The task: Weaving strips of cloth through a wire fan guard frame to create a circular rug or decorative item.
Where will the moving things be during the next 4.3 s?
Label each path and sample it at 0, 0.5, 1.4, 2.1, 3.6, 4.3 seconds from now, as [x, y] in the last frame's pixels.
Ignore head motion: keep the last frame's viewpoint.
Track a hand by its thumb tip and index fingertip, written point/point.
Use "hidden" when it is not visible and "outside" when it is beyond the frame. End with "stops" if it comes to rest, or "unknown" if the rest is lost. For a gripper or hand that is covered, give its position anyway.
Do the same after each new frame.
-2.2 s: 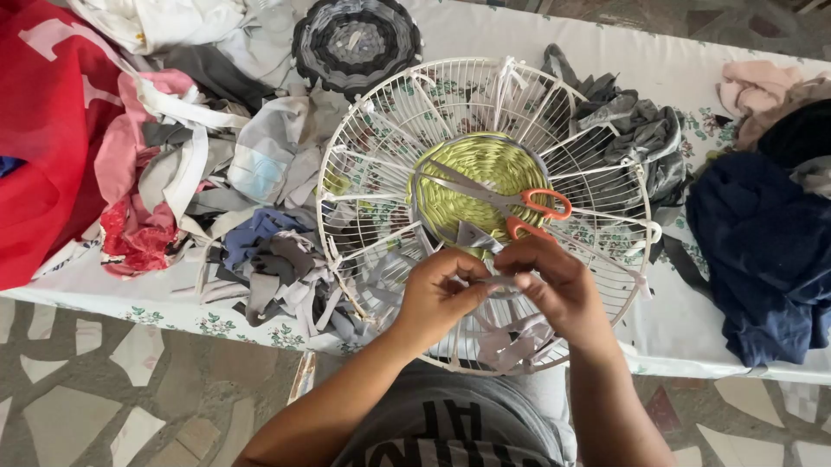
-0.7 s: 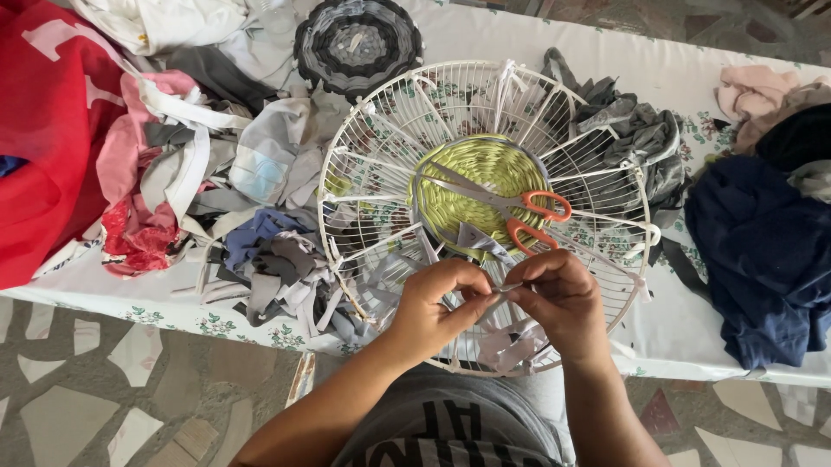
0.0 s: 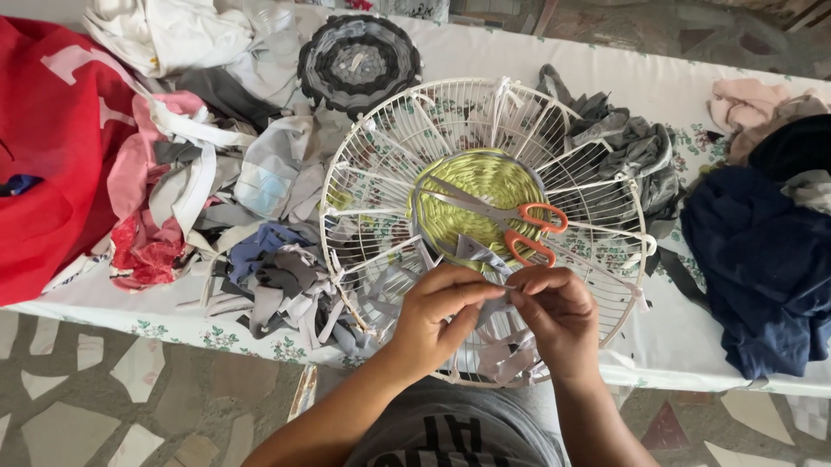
long grey cloth strip: [503, 297] [496, 301] [489, 301] [481, 303] [473, 297] [468, 295]
left hand: [483, 296]/[502, 291] [487, 303]/[492, 288] [484, 303]/[487, 286] [475, 303]/[472, 292] [466, 293]/[467, 283] [457, 282]/[456, 272]
right hand: [510, 297]/[524, 295] [501, 312]/[503, 294] [496, 307]/[498, 294] [505, 306]/[510, 298] [527, 320]/[511, 338] [533, 268]/[522, 226]

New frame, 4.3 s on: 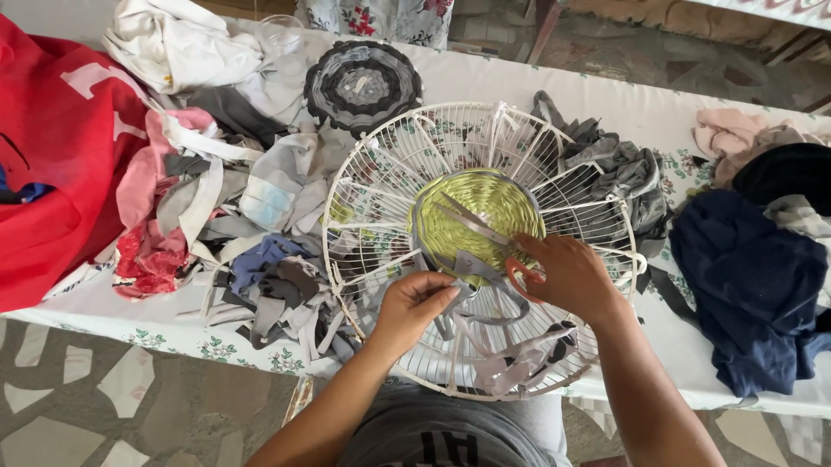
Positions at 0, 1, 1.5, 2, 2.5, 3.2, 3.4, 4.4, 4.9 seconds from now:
orange-handled scissors: [504, 243] [512, 251] [509, 256] [509, 259] [515, 257] [494, 308] stops
long grey cloth strip: [467, 306] [474, 299] [474, 300] [473, 301] [471, 300] [456, 306] [456, 306] [449, 307] [449, 307]
left hand: [457, 294]/[456, 283] [469, 304]/[469, 290] [478, 309]/[475, 291] [475, 316]/[474, 306] [475, 311]/[473, 300] [451, 295]/[453, 280] [451, 293]/[454, 275] [450, 290]/[451, 274] [447, 286]/[449, 274]
right hand: [530, 282]/[520, 240] [489, 305]/[494, 252] [480, 303]/[488, 254] [482, 307]/[486, 260] [484, 301]/[493, 257] [490, 363]/[497, 298] stops

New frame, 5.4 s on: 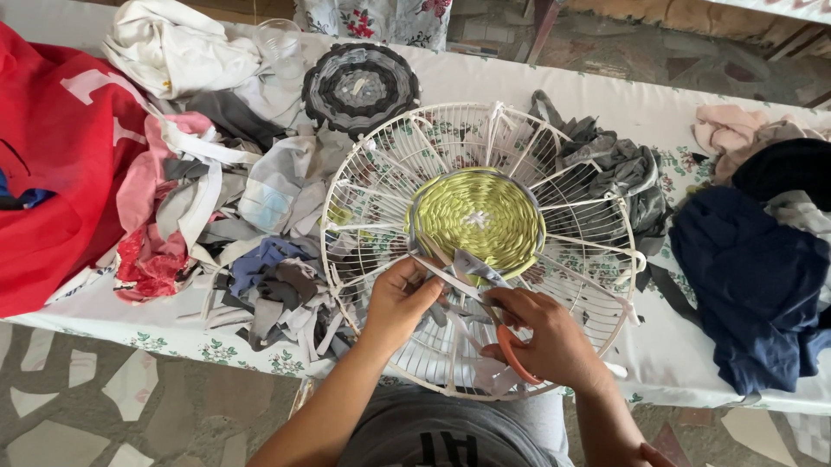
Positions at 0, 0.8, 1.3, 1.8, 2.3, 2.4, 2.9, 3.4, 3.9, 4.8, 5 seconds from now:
orange-handled scissors: [486, 304] [495, 309] [496, 308] [498, 310] [498, 310] [506, 288] [496, 226] stops
long grey cloth strip: [444, 306] [445, 308] [446, 307] [446, 307] [446, 306] [446, 303] [465, 296] [476, 297] [479, 316] [494, 318] [483, 320]
light grey cloth strip with wide end: [473, 265] [473, 265] [473, 265] [473, 265] [473, 265] [473, 265] [473, 265] [473, 265] [473, 265] [484, 270] [497, 287]
left hand: [441, 287]/[443, 272] [443, 283]/[444, 275] [443, 281]/[446, 276] [439, 281]/[441, 280] [437, 280]/[439, 278] [438, 278]/[439, 275] [464, 287]/[461, 284] [464, 296]/[471, 294] [468, 316]/[471, 310] [471, 273]/[471, 258] [495, 297]/[504, 281]
right hand: [482, 357]/[487, 296] [494, 364]/[490, 306] [498, 361]/[495, 308] [501, 358]/[500, 306] [503, 355]/[500, 304] [508, 327]/[507, 283] [475, 303]/[474, 272] [495, 291]/[484, 294] [499, 310]/[487, 311] [535, 317]/[530, 311] [499, 328]/[499, 314]

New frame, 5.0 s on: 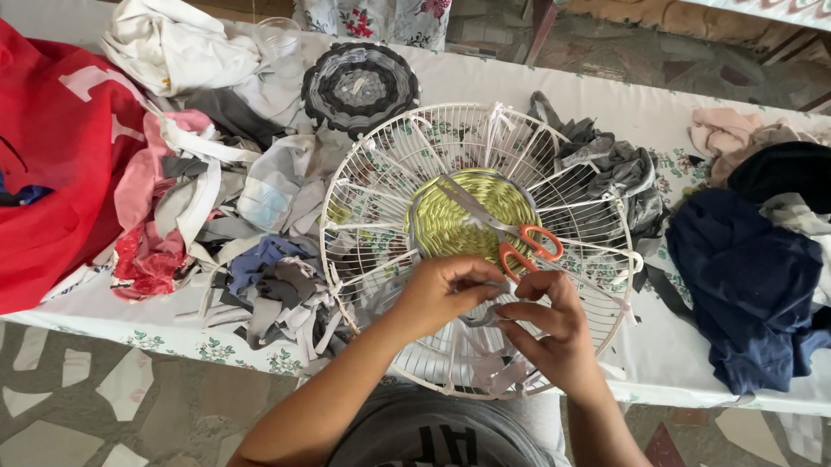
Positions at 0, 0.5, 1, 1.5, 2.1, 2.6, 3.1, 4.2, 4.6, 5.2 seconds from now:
long grey cloth strip: [482, 319] [491, 309] [490, 306] [490, 301] [493, 306] [486, 303] [489, 307] [489, 307] [485, 308] [473, 309]
light grey cloth strip with wide end: [496, 285] [501, 293] [494, 295] [490, 283] [495, 289] [485, 290] [488, 296] [487, 284] [479, 282] [468, 291]
left hand: [494, 297]/[502, 281] [484, 307]/[499, 267] [476, 307]/[485, 267] [476, 297]/[478, 284] [492, 314]/[488, 284] [477, 306]/[478, 285] [475, 304]/[479, 293] [479, 297]/[482, 284] [473, 293]/[475, 289] [468, 295]/[467, 286]
right hand: [498, 327]/[497, 313] [508, 322]/[506, 296] [499, 310]/[490, 283] [499, 300]/[496, 285] [489, 295]/[495, 295] [487, 304]/[491, 280] [497, 301]/[489, 289] [494, 285]/[487, 290] [486, 294]/[480, 289] [472, 306]/[476, 296]

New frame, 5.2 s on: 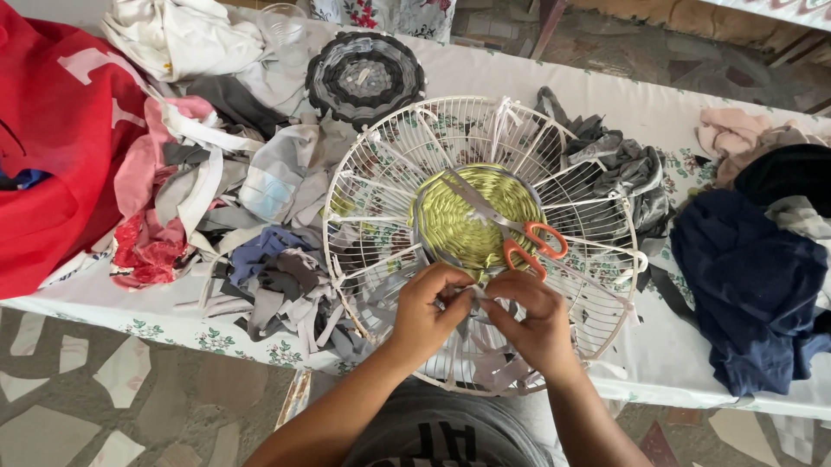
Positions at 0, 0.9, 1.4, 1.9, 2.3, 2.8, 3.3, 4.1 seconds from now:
long grey cloth strip: [479, 306] [489, 312] [491, 310] [493, 301] [500, 299] [506, 315] [496, 301] [494, 293]
light grey cloth strip with wide end: [476, 289] [489, 298] [492, 293] [512, 258] [517, 262] [506, 271] [501, 272] [512, 281]
left hand: [474, 292]/[473, 283] [480, 302]/[486, 298] [479, 290]/[486, 287] [489, 259]/[494, 255] [507, 251]/[510, 241] [477, 276]/[493, 237] [474, 274]/[481, 246] [471, 278]/[493, 257]
right hand: [478, 303]/[483, 294] [497, 303]/[492, 295] [497, 292]/[495, 286] [560, 252]/[554, 254] [503, 290]/[510, 234] [537, 271]/[532, 241] [506, 279]/[506, 269] [508, 294]/[503, 289]

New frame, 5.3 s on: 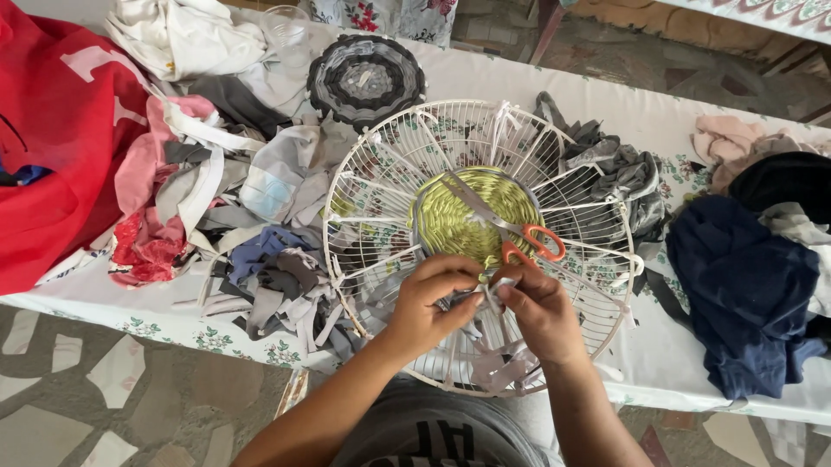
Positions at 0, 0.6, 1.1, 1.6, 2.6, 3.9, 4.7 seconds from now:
long grey cloth strip: [492, 297] [485, 291] [488, 290] [479, 298] [505, 283] [537, 254] [517, 250]
light grey cloth strip with wide end: [496, 285] [490, 277] [491, 276] [480, 287] hidden [472, 243] [472, 253]
left hand: [483, 293]/[479, 285] [482, 288]/[477, 278] [478, 289]/[482, 285] [476, 290]/[471, 285] [481, 298]/[481, 293] [420, 283]/[421, 281] [433, 352]/[434, 342]
right hand: [500, 292]/[498, 291] [493, 284]/[495, 286] [491, 286]/[489, 281] [481, 292]/[488, 288] [532, 264]/[515, 266] [650, 233]/[638, 230] [602, 240]/[594, 241]

